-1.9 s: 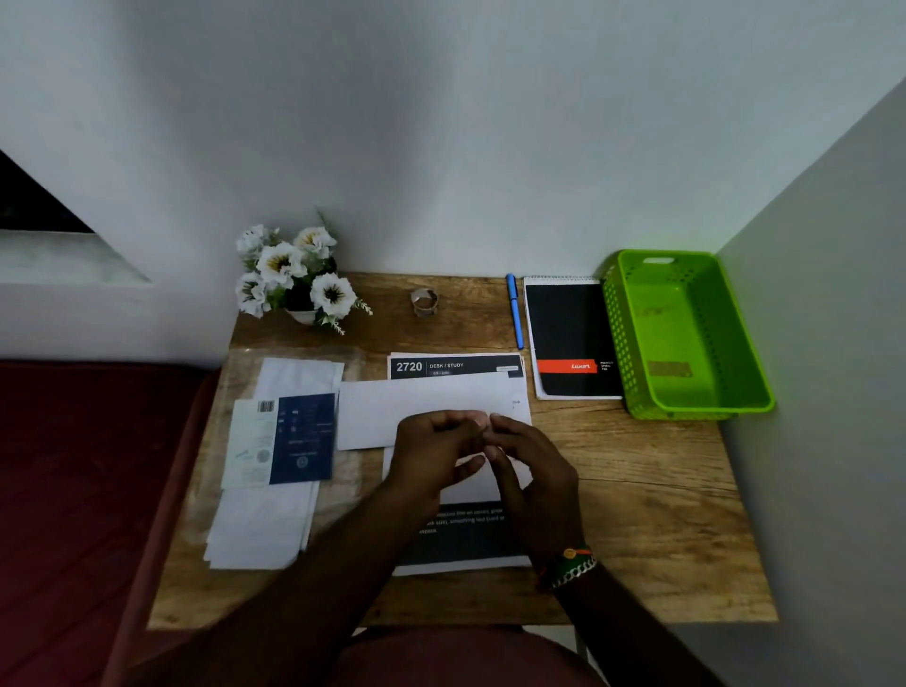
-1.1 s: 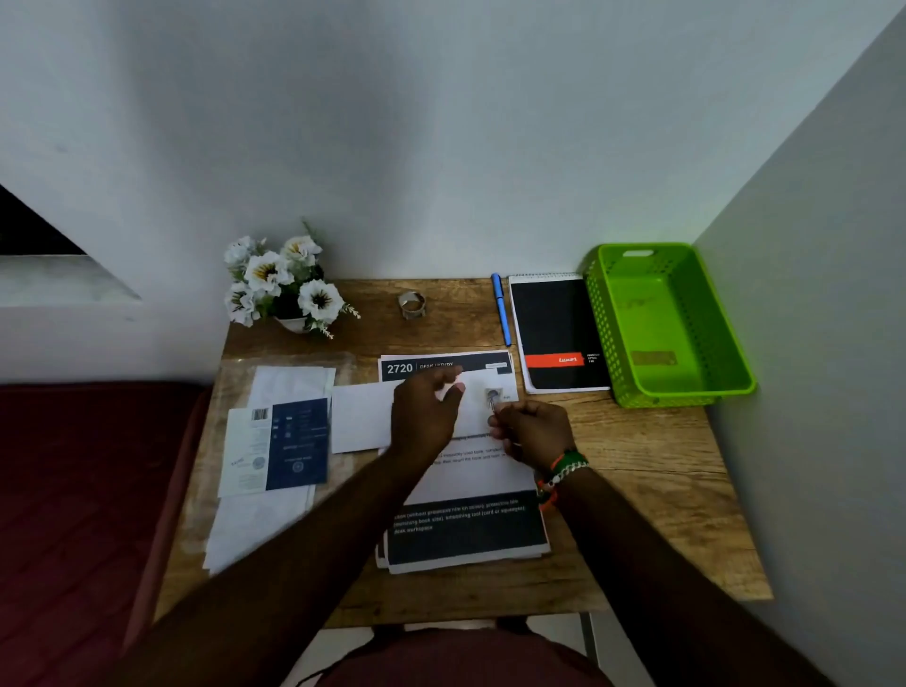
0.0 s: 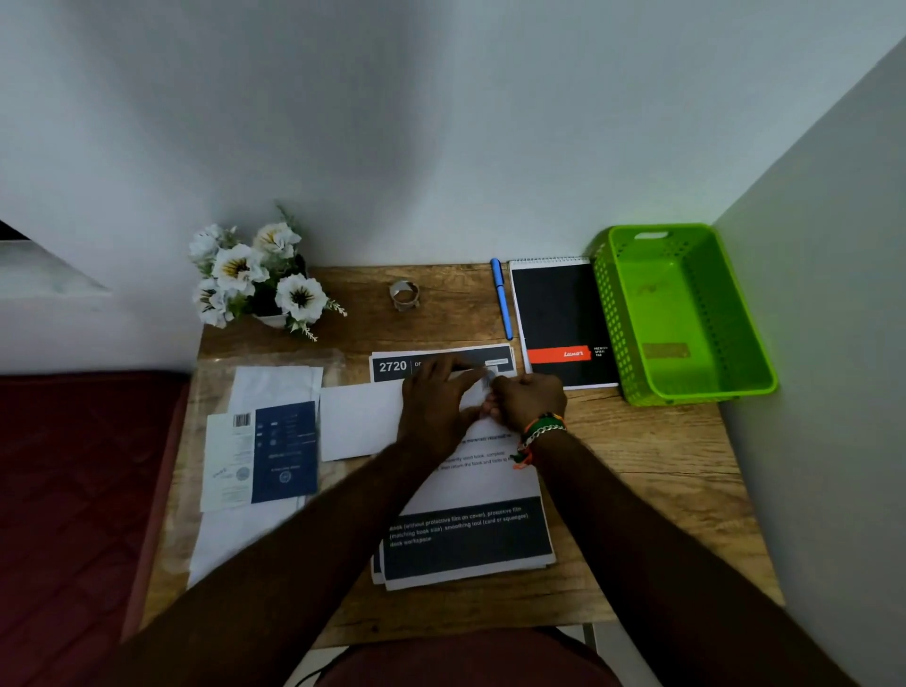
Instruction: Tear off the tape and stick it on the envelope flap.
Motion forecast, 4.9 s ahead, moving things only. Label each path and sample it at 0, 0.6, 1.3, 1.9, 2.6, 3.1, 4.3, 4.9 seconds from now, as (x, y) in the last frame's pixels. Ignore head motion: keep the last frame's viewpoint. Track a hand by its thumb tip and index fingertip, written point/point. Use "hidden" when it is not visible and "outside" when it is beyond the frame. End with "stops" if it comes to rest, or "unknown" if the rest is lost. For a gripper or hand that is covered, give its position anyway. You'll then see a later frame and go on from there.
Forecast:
right hand: (493, 380)/(495, 392) (493, 380)/(496, 391) (493, 379)/(498, 390) (490, 380)/(501, 399) (481, 404)/(488, 378) (484, 406)/(493, 386) (480, 403)/(499, 372) (492, 402)/(493, 394)

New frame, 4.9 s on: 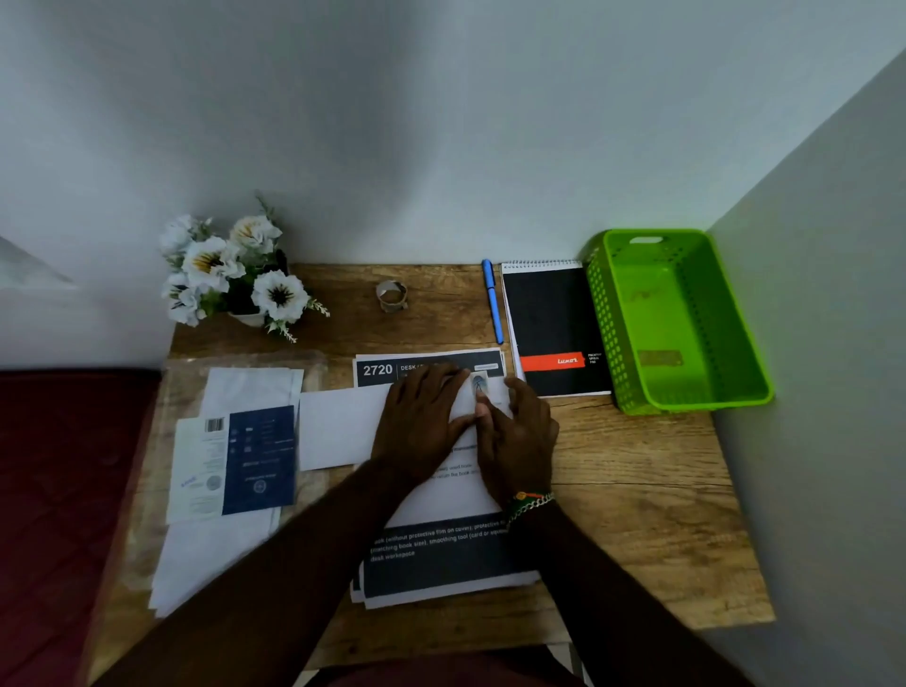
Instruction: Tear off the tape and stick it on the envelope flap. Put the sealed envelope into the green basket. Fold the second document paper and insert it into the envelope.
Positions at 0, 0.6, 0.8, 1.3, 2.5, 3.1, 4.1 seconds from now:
small postage stamp: (480, 384) (472, 382) (467, 388) (606, 387) (736, 384) (723, 392) (723, 392)
long white envelope: (405, 421) (405, 418) (401, 422) (500, 383) (683, 336) (672, 338) (672, 338)
left hand: (471, 413)/(459, 370) (310, 448)/(277, 414) (299, 439)/(287, 419) (401, 350)/(395, 340) (631, 341)/(612, 316) (556, 384)/(561, 367) (380, 427)/(362, 351)
right hand: (481, 409)/(482, 401) (484, 427)/(492, 409) (473, 421)/(477, 417) (605, 428)/(603, 422) (709, 388)/(725, 405) (663, 420)/(679, 433) (471, 411)/(469, 355)

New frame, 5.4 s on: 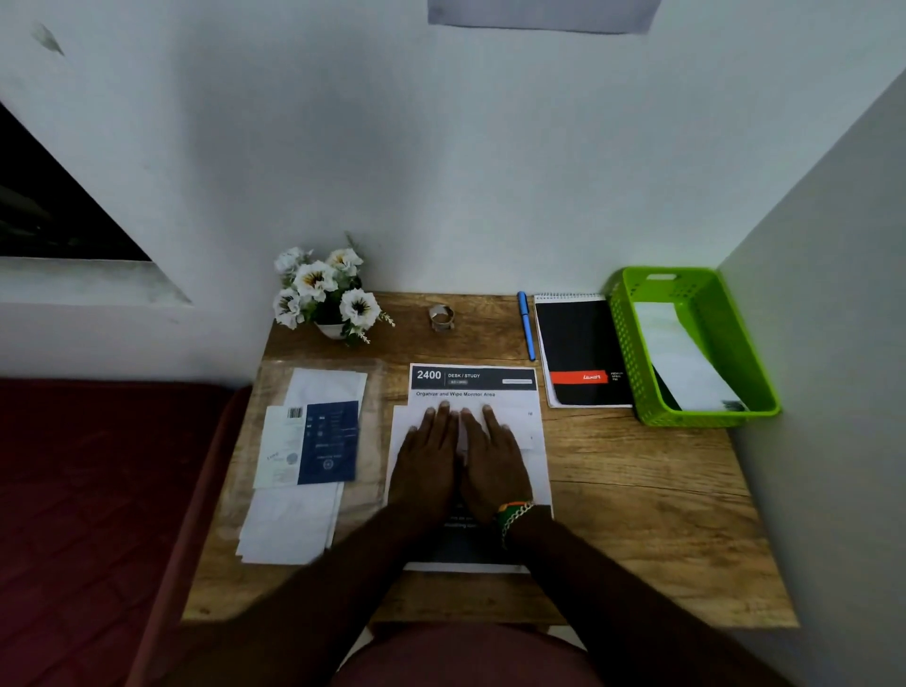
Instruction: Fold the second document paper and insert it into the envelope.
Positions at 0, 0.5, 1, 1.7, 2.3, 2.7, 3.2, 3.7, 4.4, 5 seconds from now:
printed document sheet numbered 2720: (464, 484) (472, 481) (461, 480) (467, 477) (461, 480) (477, 473) (478, 474) (473, 476) (478, 483) (477, 471)
left hand: (472, 462)/(454, 408) (462, 459)/(454, 405) (436, 441)/(407, 398) (450, 439)/(445, 399) (467, 410)/(467, 394) (413, 397)/(418, 396) (429, 400)/(430, 405) (416, 406)/(420, 405) (430, 466)/(427, 450) (491, 484)/(464, 416)
right hand: (455, 456)/(466, 407) (503, 455)/(513, 403) (486, 451)/(488, 408) (485, 424)/(489, 392) (480, 406)/(481, 406) (502, 403)/(503, 404) (503, 405)/(502, 405) (540, 405)/(541, 402) (551, 450)/(548, 441) (467, 460)/(471, 422)

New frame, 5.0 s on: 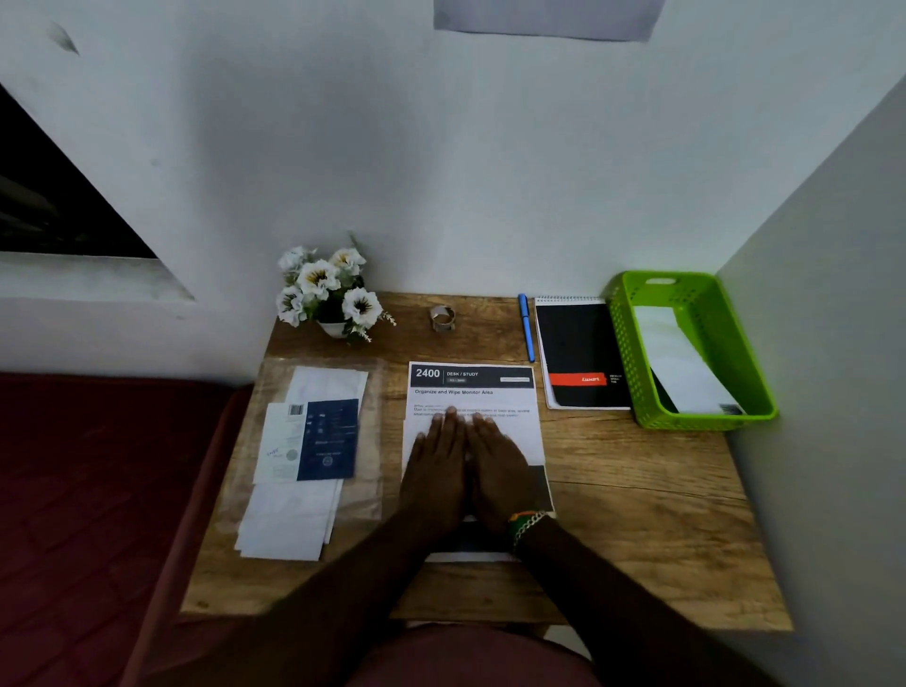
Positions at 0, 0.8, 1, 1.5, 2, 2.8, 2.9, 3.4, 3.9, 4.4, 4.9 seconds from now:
printed document sheet numbered 2720: (476, 470) (478, 470) (475, 466) (474, 464) (475, 473) (471, 457) (469, 457) (479, 445) (476, 446) (476, 445) (483, 449)
left hand: (489, 483)/(464, 416) (509, 492)/(489, 420) (456, 457)/(437, 409) (456, 454)/(454, 407) (478, 430)/(475, 415) (437, 409)/(438, 413) (435, 409)/(436, 414) (429, 451)/(435, 436) (481, 466)/(460, 413) (476, 468)/(458, 415) (490, 468)/(479, 423)
right hand: (466, 459)/(470, 422) (488, 466)/(495, 427) (496, 469)/(498, 428) (493, 458)/(494, 416) (493, 420)/(485, 419) (509, 409)/(508, 410) (519, 413)/(521, 416) (538, 452)/(536, 447) (486, 457)/(485, 425) (523, 451)/(537, 411) (492, 459)/(495, 417)

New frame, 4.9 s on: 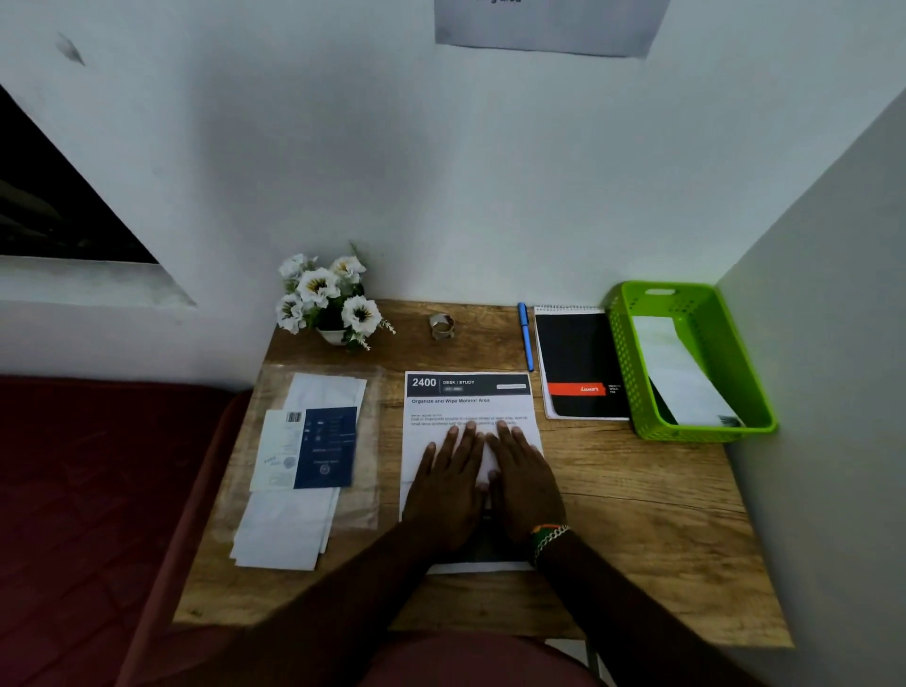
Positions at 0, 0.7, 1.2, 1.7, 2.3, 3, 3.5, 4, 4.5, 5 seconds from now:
printed document sheet numbered 2720: (480, 459) (474, 453) (474, 461) (494, 459) (498, 466) (484, 469) stops
long white envelope: (303, 469) (303, 469) (303, 469) (303, 469) (303, 469) (293, 463) (278, 467) (250, 497) (359, 431) (405, 427)
left hand: (487, 478)/(477, 433) (456, 465)/(458, 418) (464, 450)/(463, 435) (401, 437)/(400, 446) (315, 533)/(298, 507) (270, 543)/(269, 519) (264, 534)/(237, 495) (218, 452)/(211, 438) (441, 430)/(349, 318) (449, 463)/(434, 356)
right hand: (489, 469)/(493, 426) (489, 467)/(491, 427) (494, 437)/(488, 433) (521, 436)/(519, 436) (431, 472)/(424, 462) (284, 553)/(289, 530) (283, 524)/(284, 504) (270, 474)/(285, 482) (419, 378)/(421, 384) (504, 375)/(496, 393)

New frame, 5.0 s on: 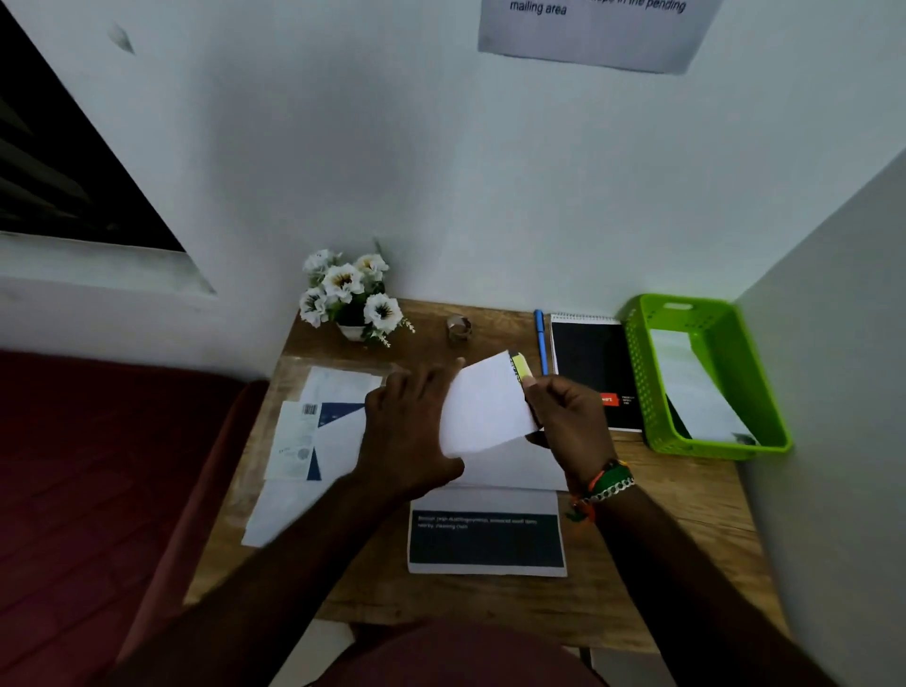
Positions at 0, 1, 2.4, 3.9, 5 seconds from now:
printed document sheet numbered 2720: (505, 467) (505, 467) (538, 411) (549, 421) (534, 442)
long white envelope: (425, 425) (399, 443) (370, 438) (388, 441) (418, 438)
left hand: (465, 463)/(456, 356) (440, 486)/(442, 387) (414, 480)/(395, 381) (444, 491)/(427, 381) (477, 481)/(452, 371)
right hand: (525, 379)/(517, 396) (506, 434)/(488, 425) (591, 409)/(589, 408) (562, 394)/(561, 392) (513, 421)/(505, 405)

